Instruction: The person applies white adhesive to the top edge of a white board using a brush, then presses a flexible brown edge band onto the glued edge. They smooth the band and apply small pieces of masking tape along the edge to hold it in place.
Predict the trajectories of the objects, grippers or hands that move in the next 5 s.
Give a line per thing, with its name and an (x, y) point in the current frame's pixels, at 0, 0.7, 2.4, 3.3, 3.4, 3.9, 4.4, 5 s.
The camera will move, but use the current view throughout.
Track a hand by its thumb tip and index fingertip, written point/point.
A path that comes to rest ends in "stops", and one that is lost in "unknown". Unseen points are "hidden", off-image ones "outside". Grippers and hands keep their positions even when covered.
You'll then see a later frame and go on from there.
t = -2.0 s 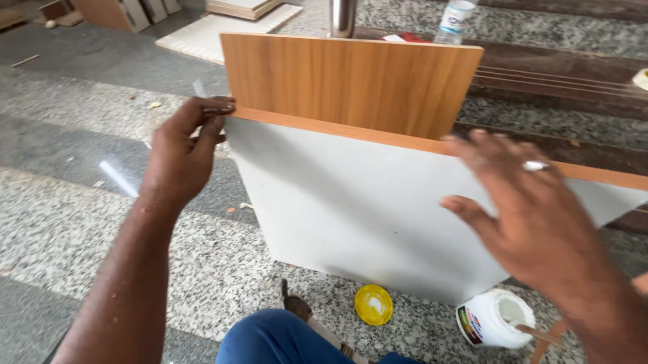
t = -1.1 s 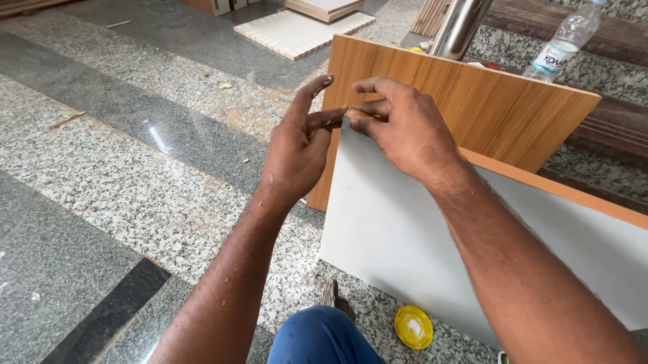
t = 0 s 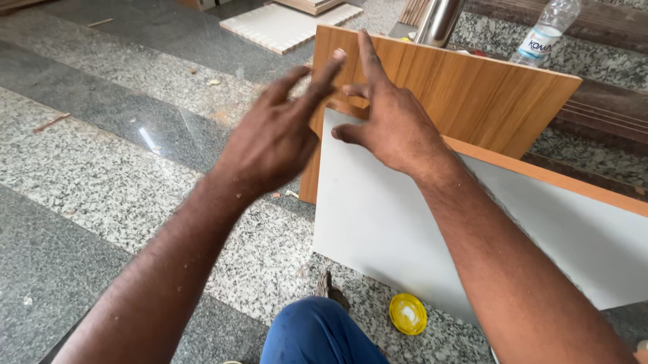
white board: (425, 227) (437, 230) (464, 228) (459, 239) (458, 240) (460, 235) (461, 240) (555, 243)
brown edge band: (486, 157) (512, 167) (464, 142) (408, 122) (400, 119) (528, 168) (527, 174) (566, 182)
masking tape roll: hidden hidden hidden outside (199, 286) (345, 115) (342, 124) (352, 138)
left hand: (305, 123)/(332, 58) (336, 96)/(318, 66) (333, 102)/(326, 113) outside/(182, 356) (209, 309)/(201, 293) (366, 133)/(346, 112) (368, 149)/(348, 124) (365, 168)/(344, 138)
right hand: (332, 134)/(372, 33) (367, 130)/(374, 74) (498, 187)/(511, 123) unknown

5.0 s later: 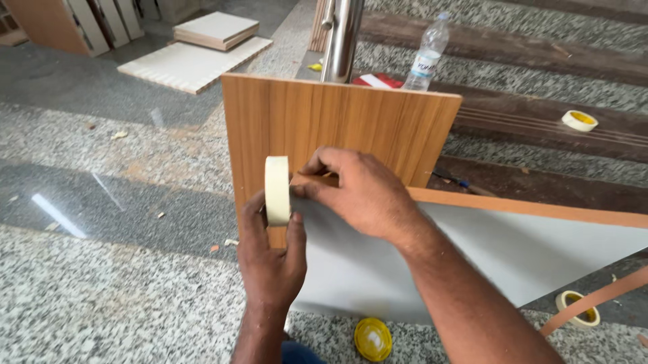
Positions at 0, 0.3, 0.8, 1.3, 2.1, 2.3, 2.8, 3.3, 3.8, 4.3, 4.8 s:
white board: (476, 258) (481, 261) (395, 276) (387, 280) (366, 267) (361, 266) (372, 259) (396, 277) (402, 282) (401, 278) (402, 273)
brown edge band: (471, 201) (476, 202) (440, 202) (446, 207) (333, 177) (328, 177) (360, 184) (464, 216) (479, 224) (397, 208) (412, 213)
masking tape roll: (277, 190) (277, 193) (266, 192) (273, 203) (265, 224) (267, 224) (278, 232) (305, 238) (301, 241) (291, 246) (295, 247)
left hand: (297, 217)/(269, 192) (294, 219)/(271, 194) (281, 212)/(267, 185) (291, 230)/(273, 200) (280, 238)/(267, 220) (281, 238)/(269, 220) (291, 269)/(284, 245) (328, 272)/(320, 253) (327, 252)/(321, 246) (298, 232)/(298, 254) (298, 239)/(299, 263)
right hand: (293, 189)/(308, 181) (291, 189)/(306, 182) (299, 192)/(306, 184) (317, 194)/(316, 182) (335, 188)/(330, 150) (328, 187)/(323, 152) (353, 148)/(352, 164) (321, 206)/(320, 209) (320, 210)/(321, 202) (307, 169)/(316, 177) (306, 172)/(317, 181)

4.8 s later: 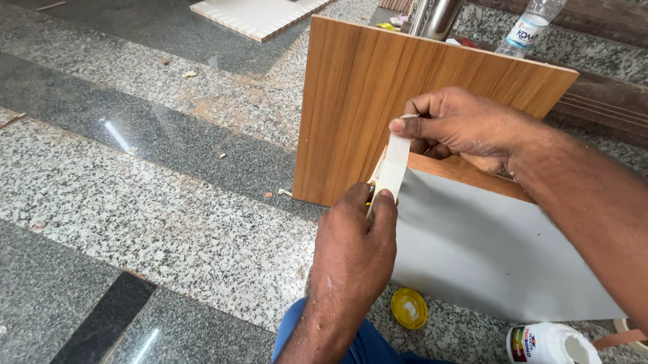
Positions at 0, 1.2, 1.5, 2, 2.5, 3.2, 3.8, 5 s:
white board: (481, 248) (482, 257) (482, 256) (485, 261) (500, 258) (504, 254) (505, 257) (506, 266)
brown edge band: (506, 188) (615, 218) (563, 199) (543, 194) (590, 189) (523, 196) (593, 209) (579, 205)
masking tape roll: (379, 200) (374, 204) (376, 204) (394, 275) (415, 198) (407, 211) (406, 219) (395, 291)
left hand: (386, 192)/(379, 217) (386, 178)/(381, 219) (386, 177)/(382, 218) (399, 221)/(412, 248) (444, 229)/(438, 230) (415, 200)/(421, 228) (409, 192)/(411, 231) (407, 260)/(408, 281)
right hand: (395, 128)/(401, 140) (387, 162)/(395, 155) (386, 168)/(403, 159) (376, 178)/(404, 145) (439, 196)/(430, 180) (418, 142)/(420, 148) (416, 172)/(424, 173) (405, 186)/(432, 159)

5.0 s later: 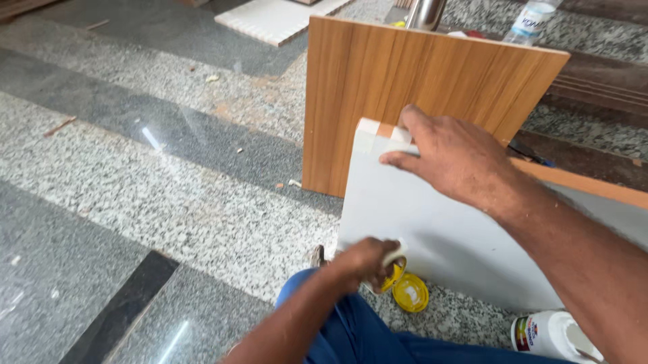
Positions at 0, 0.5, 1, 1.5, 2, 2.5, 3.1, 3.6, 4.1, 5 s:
white board: (476, 233) (483, 220) (488, 219) (486, 225) (481, 225) (484, 224) (483, 226) (511, 219) (500, 224) (500, 230)
brown edge band: (542, 173) (594, 180) (627, 178) (521, 171) (514, 166) (609, 185) (572, 172) (634, 175) (538, 176) (635, 195)
masking tape roll: (388, 268) (407, 199) (437, 183) (429, 187) (422, 203) (422, 203) (438, 281) (471, 191) (459, 195) (456, 210)
left hand: (399, 239)/(401, 259) (419, 214)/(426, 211) (452, 193)/(449, 201) (435, 181)/(445, 207) (427, 172)/(431, 210) (426, 171)/(432, 209) (442, 216)/(455, 252) (495, 210)/(491, 222) (466, 194)/(474, 218) (460, 183)/(465, 222)
right hand: (383, 161)/(411, 138) (430, 152)/(442, 145) (451, 158)/(446, 153) (442, 121)/(449, 123) (421, 146)/(417, 145) (437, 155)/(444, 150) (423, 165)/(452, 144) (485, 179)/(480, 172) (481, 127)/(479, 126) (466, 171)/(478, 168)

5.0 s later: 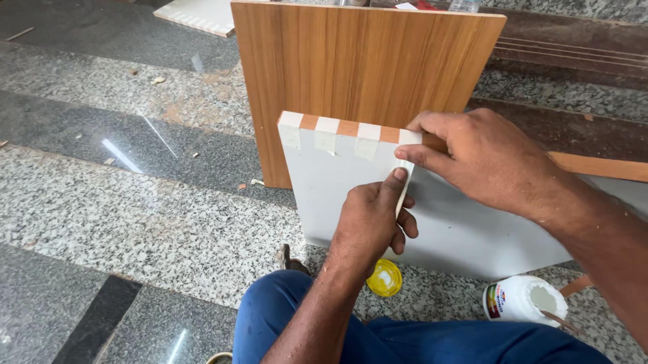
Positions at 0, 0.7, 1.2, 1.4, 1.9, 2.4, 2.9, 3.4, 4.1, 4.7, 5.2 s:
white board: (446, 212) (434, 202) (438, 203) (464, 210) (476, 214) (453, 207) (457, 205) (448, 202) (404, 198) (410, 192) (408, 193)
brown edge band: (567, 162) (563, 148) (565, 149) (601, 152) (496, 159) (497, 150) (607, 157) (616, 156) (432, 130) (422, 122) (477, 135)
masking tape roll: (401, 197) (419, 272) (420, 253) (419, 206) (434, 196) (435, 204) (431, 204) (447, 268) (362, 192) (379, 182) (351, 110)
left hand: (401, 169)/(412, 207) (416, 252)/(430, 278) (423, 243)/(436, 256) (445, 235)/(452, 218) (443, 192)/(455, 225) (433, 173)/(446, 209) (432, 171)/(446, 207) (447, 242)/(467, 274) (386, 207)/(391, 185) (402, 196)/(409, 182) (384, 143)/(371, 109)
right hand: (405, 156)/(420, 150) (405, 139)/(410, 128) (406, 144)/(416, 124) (444, 176)/(429, 138) (452, 112)/(451, 122) (434, 141)/(427, 138) (434, 157)/(466, 151) (442, 172)/(468, 130) (399, 157)/(417, 122) (422, 134)/(430, 120) (482, 184)/(517, 124)

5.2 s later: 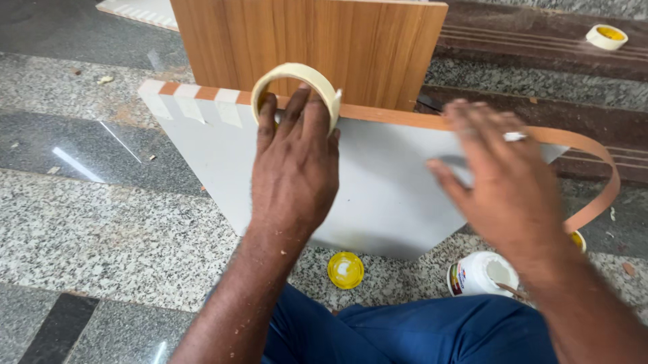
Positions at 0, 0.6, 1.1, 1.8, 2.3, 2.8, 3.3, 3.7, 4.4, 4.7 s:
white board: (359, 182) (355, 180) (370, 181) (359, 186) (370, 189) (366, 185) (363, 193) (351, 192) (341, 185) (336, 185)
brown edge band: (420, 120) (462, 124) (439, 118) (385, 118) (402, 130) (397, 127) (484, 137) (481, 135) (423, 136) (425, 144)
masking tape roll: (296, 101) (290, 98) (302, 129) (330, 176) (339, 171) (344, 194) (342, 195) (368, 251) (370, 187) (377, 183)
left hand: (332, 133)/(316, 100) (331, 127)/(319, 100) (341, 164)/(329, 136) (341, 160)/(353, 192) (342, 158)/(359, 183) (343, 156)/(359, 186) (343, 151)/(359, 182) (366, 195)/(382, 215) (393, 178)/(395, 201) (381, 174)/(399, 203)
right hand: (430, 168)/(457, 108) (368, 165)/(398, 105) (449, 146)/(462, 108) (358, 80)/(360, 90) (345, 101)/(356, 95) (346, 113)/(355, 113) (337, 141)/(369, 125) (337, 147)/(368, 123) (388, 108)/(392, 110) (385, 108)/(388, 108)

